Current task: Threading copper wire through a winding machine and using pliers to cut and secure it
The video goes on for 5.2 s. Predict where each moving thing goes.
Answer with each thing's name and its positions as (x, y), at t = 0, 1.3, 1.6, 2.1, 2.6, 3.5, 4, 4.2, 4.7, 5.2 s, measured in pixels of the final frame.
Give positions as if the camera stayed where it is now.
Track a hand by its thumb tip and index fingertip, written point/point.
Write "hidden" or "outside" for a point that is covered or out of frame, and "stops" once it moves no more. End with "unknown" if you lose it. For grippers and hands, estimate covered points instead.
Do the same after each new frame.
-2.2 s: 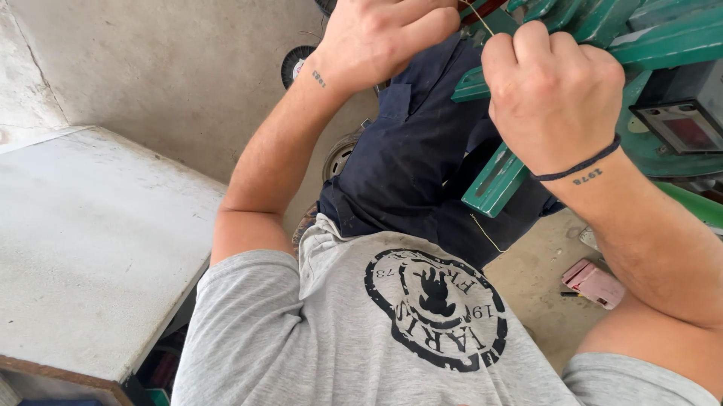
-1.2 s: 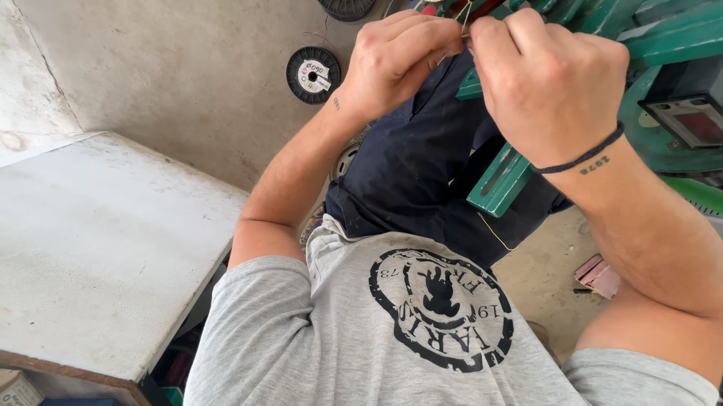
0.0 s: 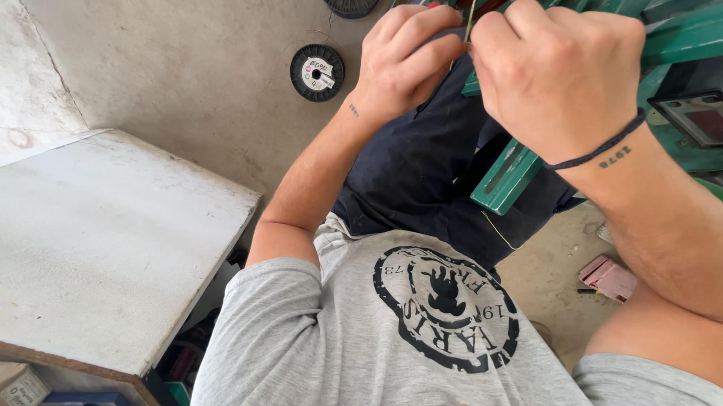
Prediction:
short yellow tie wire: (499, 232) (517, 252) (507, 232) (484, 183) hidden hidden hidden hidden hidden (471, 48)
left hand: (452, 45)/(458, 43) (520, 247)/(517, 242) (547, 250)/(540, 234) (463, 176)/(462, 177) (433, 23)/(391, 55) (446, 9)/(404, 50) (435, 3)/(402, 42) (435, 2)/(397, 36) (457, 8)/(443, 23) (454, 33)/(429, 47)
right hand: (489, 17)/(512, 63) (511, 248)/(515, 244) (532, 234)/(521, 230) (488, 178)/(493, 185) (444, 105)/(477, 56) (481, 32)/(451, 44) (479, 28)/(451, 40) (479, 27)/(448, 30) (482, 17)/outside (501, 47)/(484, 33)

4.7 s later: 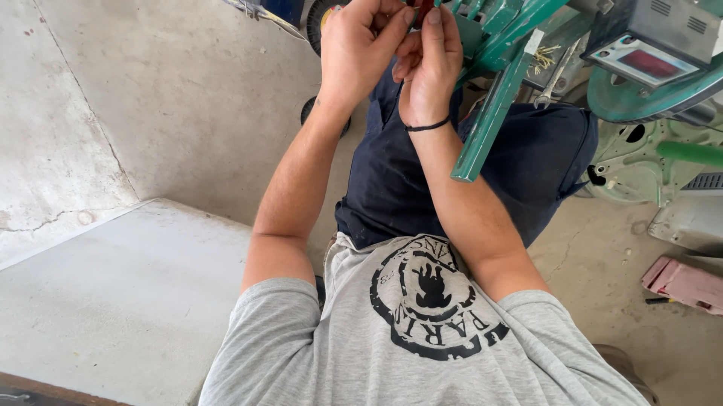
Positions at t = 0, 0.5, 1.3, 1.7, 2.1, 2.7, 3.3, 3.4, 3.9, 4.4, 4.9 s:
short yellow tie wire: hidden (418, 35) (421, 60) (415, 40) (407, 31) (411, 24) (411, 45) (410, 28) (431, 24) (433, 45) (423, 52)
left hand: (405, 11)/(398, 26) (408, 31)/(390, 46) (419, 49)/(427, 52) (413, 54)/(412, 52) (396, 33)/(407, 39) (398, 56)/(409, 57) (396, 38)/(402, 48) (397, 24)/(391, 29) (404, 49)/(409, 54) (425, 37)/(418, 28) (412, 44)/(419, 48)
right hand: (435, 19)/(417, 9) (452, 35)/(437, 29) (434, 75)/(424, 68) (421, 51)/(429, 31) (414, 45)/(414, 42) (420, 42)/(402, 26) (419, 63)/(420, 64) (434, 52)/(429, 55) (464, 49)/(454, 50) (438, 68)/(439, 66) (419, 70)/(422, 67)

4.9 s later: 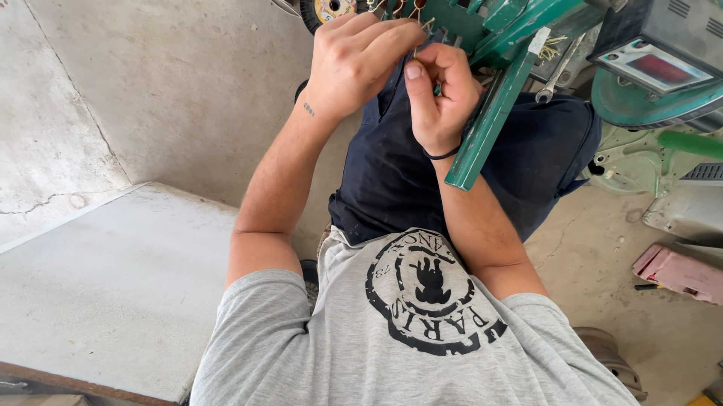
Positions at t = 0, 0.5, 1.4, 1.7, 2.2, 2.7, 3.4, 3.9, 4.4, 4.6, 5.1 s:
short yellow tie wire: (418, 45) (411, 24) (409, 29) (411, 24) (417, 8) hidden hidden hidden hidden hidden hidden
green winding frame with copper coils: (508, 27) (508, 27) (508, 27) (508, 27) (508, 27) (508, 27) (473, 33) (472, 23) (459, 23) (468, 22) (462, 47)
bunch of yellow wire ends: hidden hidden hidden hidden hidden (390, 14) hidden hidden hidden hidden (377, 19)
left hand: (406, 39)/(413, 41) (396, 35)/(410, 34) (387, 48)/(399, 49) (387, 19)/(379, 23) (370, 10)/(365, 15) (412, 18)/outside (387, 33)/outside (404, 10)/outside (391, 29)/outside (395, 3)/outside (376, 28)/(395, 28)
right hand: (414, 64)/(417, 61) (418, 39)/(418, 37) (409, 49)/(416, 51) (433, 43)/(428, 39) (443, 36)/(437, 30) (507, 165)/(466, 101) (446, 125)/(463, 87) (438, 115)/(460, 82) (440, 107)/(458, 76) (440, 109)/(457, 78) (430, 137)/(442, 110)

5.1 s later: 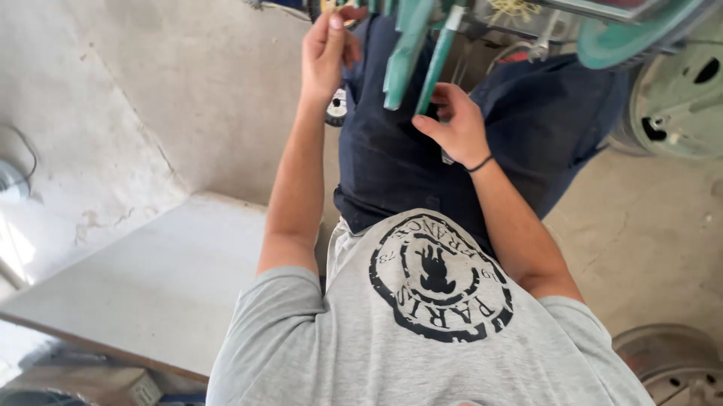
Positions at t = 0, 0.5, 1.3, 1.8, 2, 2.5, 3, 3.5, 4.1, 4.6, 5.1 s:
dark-handled cutting pliers: hidden hidden hidden hidden hidden (669, 91) (631, 119) (587, 118) (553, 108) (547, 103) (475, 133)
green winding frame with copper coils: (416, 20) outside stops
bunch of yellow wire ends: (337, 9) (339, 12) outside outside outside outside outside outside outside outside (341, 11)
left hand: (336, 18)/(361, 15) (334, 32)/(363, 44) outside (389, 6)/(394, 9) (381, 9)/outside (327, 28)/(333, 25) (372, 12)/outside (357, 11)/outside (355, 24)/(346, 16) (356, 15)/(355, 18) (342, 46)/(349, 47)
right hand: (415, 118)/(427, 90) (623, 69)/(636, 77) (687, 59)/(712, 57) (637, 5)/(651, 1) (650, 6)/(661, 3) (648, 92)/(665, 80) (622, 124)/(611, 125) (574, 121)/(589, 105) (542, 115)/(552, 118) (534, 109)/(545, 103) (460, 141)/(459, 126)

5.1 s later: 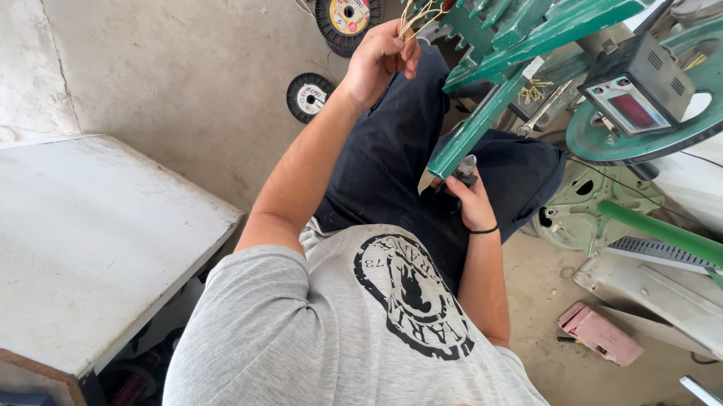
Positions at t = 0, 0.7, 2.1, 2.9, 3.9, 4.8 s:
dark-handled cutting pliers: (461, 175) (432, 164) (428, 56) (421, 59) (410, 39) (416, 42)
bunch of yellow wire ends: (413, 21) (413, 12) (413, 13) (409, 14) (362, 11) outside
left hand: (400, 52)/(404, 56) (398, 20)/(393, 61) (404, 26)/(385, 66) (397, 25)/(383, 67) (347, 13)/(346, 54) (401, 8)/(383, 28)
right hand: (448, 177)/(448, 164) (428, 190)/(426, 183) (404, 93)/(406, 68) (403, 94)/(396, 50) (398, 77)/(394, 14) (401, 74)/(398, 43)

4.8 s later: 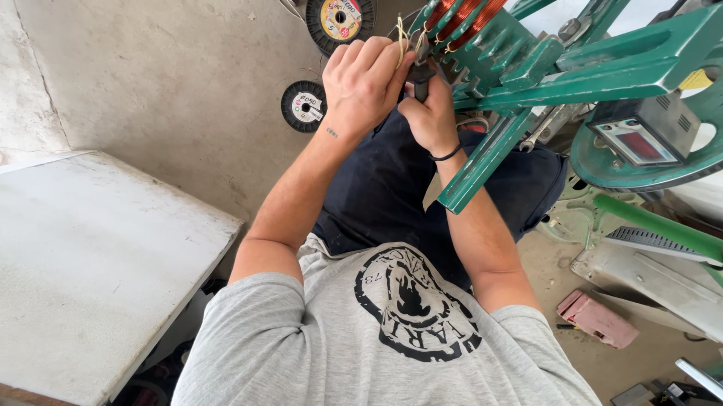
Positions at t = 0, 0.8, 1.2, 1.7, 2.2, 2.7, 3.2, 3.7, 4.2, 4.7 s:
dark-handled cutting pliers: (420, 69) (422, 72) (425, 88) (517, 214) (533, 221) (483, 184) (416, 86) (411, 69) (414, 63) (454, 154)
bunch of yellow wire ends: (402, 39) (403, 34) (396, 67) (512, 154) hidden hidden hidden hidden hidden hidden
small yellow wire end: hidden hidden hidden hidden hidden hidden (418, 36) (412, 35) (411, 36) (446, 148)
left hand: (410, 49)/(391, 66) (414, 47)/(409, 42) (406, 74)/(406, 67) (509, 161)/(507, 159) (525, 107)/(519, 94) (411, 44)/(386, 15) (404, 48)/(408, 51) (398, 42)/(405, 46) (400, 44)/(406, 50) (438, 148)/(442, 145)
right hand: (406, 100)/(402, 71) (412, 103)/(406, 61) (416, 118)/(408, 69) (494, 236)/(504, 200) (510, 240)/(517, 206) (466, 215)/(464, 176) (406, 128)/(402, 76) (392, 100)/(393, 71) (400, 99)/(391, 88) (443, 194)/(436, 159)

